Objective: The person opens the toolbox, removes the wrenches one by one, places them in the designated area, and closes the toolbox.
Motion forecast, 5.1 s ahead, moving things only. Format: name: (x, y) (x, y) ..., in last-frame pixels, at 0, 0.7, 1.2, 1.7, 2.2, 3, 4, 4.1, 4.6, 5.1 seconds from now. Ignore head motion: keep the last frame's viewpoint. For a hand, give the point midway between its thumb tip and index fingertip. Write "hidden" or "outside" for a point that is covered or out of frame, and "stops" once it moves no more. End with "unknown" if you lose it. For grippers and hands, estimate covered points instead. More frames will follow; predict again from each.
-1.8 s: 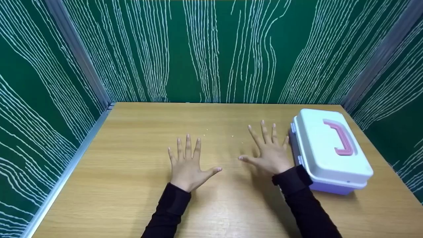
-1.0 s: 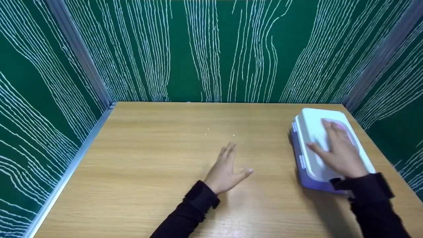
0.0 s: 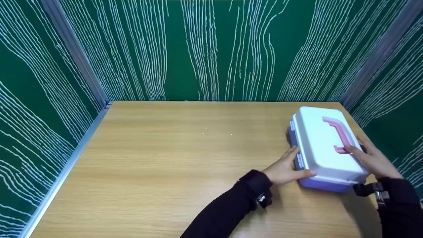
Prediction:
purple toolbox with white lid: (328, 149) (328, 149) (317, 149) (304, 149) (285, 148) (256, 149) (226, 155) stops
left hand: (313, 156) (321, 158) (310, 152) (294, 149) (275, 147) (243, 149) (211, 157) (210, 157) (208, 157) (232, 156)

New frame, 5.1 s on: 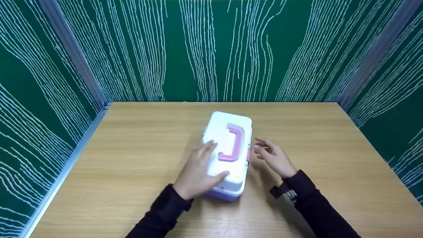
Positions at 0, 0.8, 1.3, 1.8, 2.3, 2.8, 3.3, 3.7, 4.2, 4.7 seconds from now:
left hand: (231, 156) (248, 169) stops
right hand: (262, 141) (255, 151) (256, 151) (255, 152) (258, 152) (261, 149) (266, 146) (263, 154) (257, 159) (255, 159)

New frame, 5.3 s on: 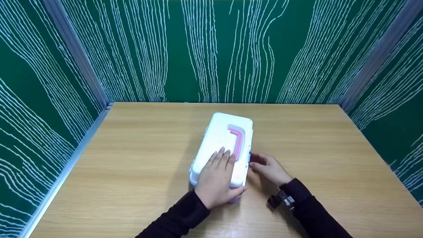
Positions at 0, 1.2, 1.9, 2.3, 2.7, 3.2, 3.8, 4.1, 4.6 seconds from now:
purple toolbox with white lid: (222, 157) (221, 156) (219, 155) (218, 155) (211, 154) (204, 154) (200, 155) stops
left hand: (249, 170) (249, 169) (237, 152) (222, 143) (193, 130) (172, 132) (159, 143) (160, 149) (159, 160)

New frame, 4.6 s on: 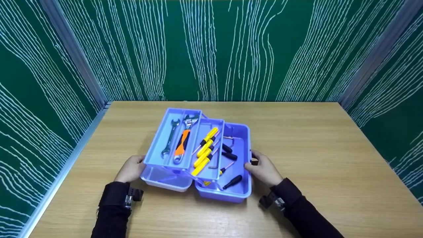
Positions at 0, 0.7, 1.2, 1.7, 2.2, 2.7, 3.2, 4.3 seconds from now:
silver open-end wrench: (171, 138) (171, 138) (171, 138) (171, 138) (169, 141) (170, 139) (162, 136) (219, 142)
left hand: (158, 159) (157, 155) (166, 122) (181, 127) (179, 133) (178, 137) (177, 129) (226, 137)
right hand: (254, 156) (254, 155) (254, 155) (255, 155) (254, 155) (254, 155) (255, 154) (243, 141)

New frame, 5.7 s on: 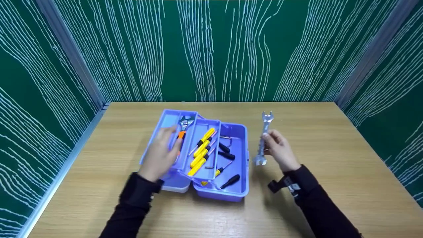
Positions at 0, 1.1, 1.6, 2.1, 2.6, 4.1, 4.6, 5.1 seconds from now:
silver open-end wrench: (264, 138) (290, 141) (287, 149) stops
left hand: (188, 132) (159, 143) (159, 144) (158, 144) (158, 144) (159, 144) (176, 125) (195, 137)
right hand: (270, 135) (297, 138) (294, 145) (294, 151) (293, 150) (252, 152) stops

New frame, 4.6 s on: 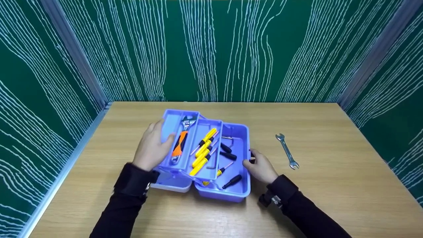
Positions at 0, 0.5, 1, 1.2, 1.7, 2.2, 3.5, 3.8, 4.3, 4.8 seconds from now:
orange-handled adjustable wrench: (182, 139) (182, 139) (182, 139) (182, 139) (181, 138) (175, 132) (207, 138) (225, 144) (231, 146) (257, 137)
left hand: (178, 125) (197, 137) (192, 143) (192, 143) (192, 143) (189, 134) (217, 135) (232, 146) (237, 151) (196, 138)
right hand: (254, 154) (254, 154) (254, 154) (254, 154) (254, 154) (253, 154) (240, 137) (230, 148) (236, 147) (263, 137)

